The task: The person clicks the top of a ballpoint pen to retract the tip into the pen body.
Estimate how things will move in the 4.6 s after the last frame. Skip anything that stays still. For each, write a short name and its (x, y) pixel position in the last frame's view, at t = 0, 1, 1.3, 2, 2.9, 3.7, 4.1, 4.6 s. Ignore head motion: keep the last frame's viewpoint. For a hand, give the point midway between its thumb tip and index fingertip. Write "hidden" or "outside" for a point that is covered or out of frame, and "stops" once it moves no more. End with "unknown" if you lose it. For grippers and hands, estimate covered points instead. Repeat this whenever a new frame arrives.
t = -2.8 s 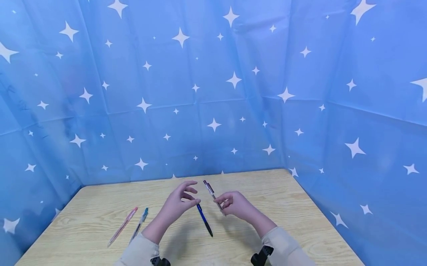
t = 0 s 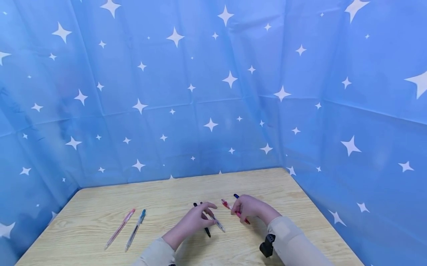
red and white pen: (236, 211) (225, 205) (219, 201) (207, 198) (201, 198) (203, 198) (211, 197) (219, 205)
left hand: (222, 216) (218, 205) (213, 197) (206, 182) (204, 181) (205, 183) (204, 188) (203, 202)
right hand: (242, 219) (231, 209) (226, 207) (215, 207) (207, 206) (211, 208) (219, 208) (227, 213)

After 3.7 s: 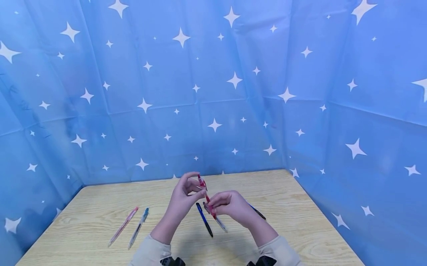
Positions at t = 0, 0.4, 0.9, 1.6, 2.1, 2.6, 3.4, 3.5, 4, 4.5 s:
red and white pen: (207, 198) (216, 196) (222, 205) (223, 211) stops
blue pen with black grip: (255, 211) (255, 211) (255, 211) (255, 211) (255, 211) (255, 211) (248, 204) (249, 204) (249, 205) (247, 212)
left hand: (208, 183) (207, 188) (206, 201) (204, 212) (206, 215) (215, 212) (232, 220) (232, 220) (232, 221) (228, 220)
right hand: (214, 207) (223, 208) (230, 214) (231, 218) (230, 219) (238, 212) (258, 214) (259, 215) (260, 216) (257, 218)

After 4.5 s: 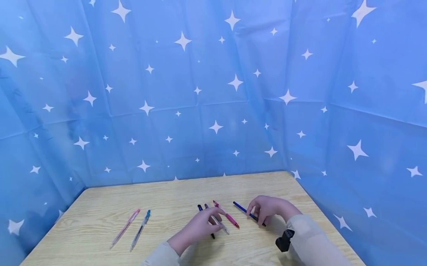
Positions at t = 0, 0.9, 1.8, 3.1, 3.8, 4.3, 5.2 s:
blue pen with black grip: (249, 214) (223, 200) (206, 192) (204, 198) (214, 196) (229, 197) (237, 209)
left hand: (230, 222) (213, 190) (208, 175) (207, 182) (210, 184) (219, 196) (230, 214)
right hand: (259, 220) (232, 208) (214, 204) (211, 212) (224, 209) (239, 207) (248, 217)

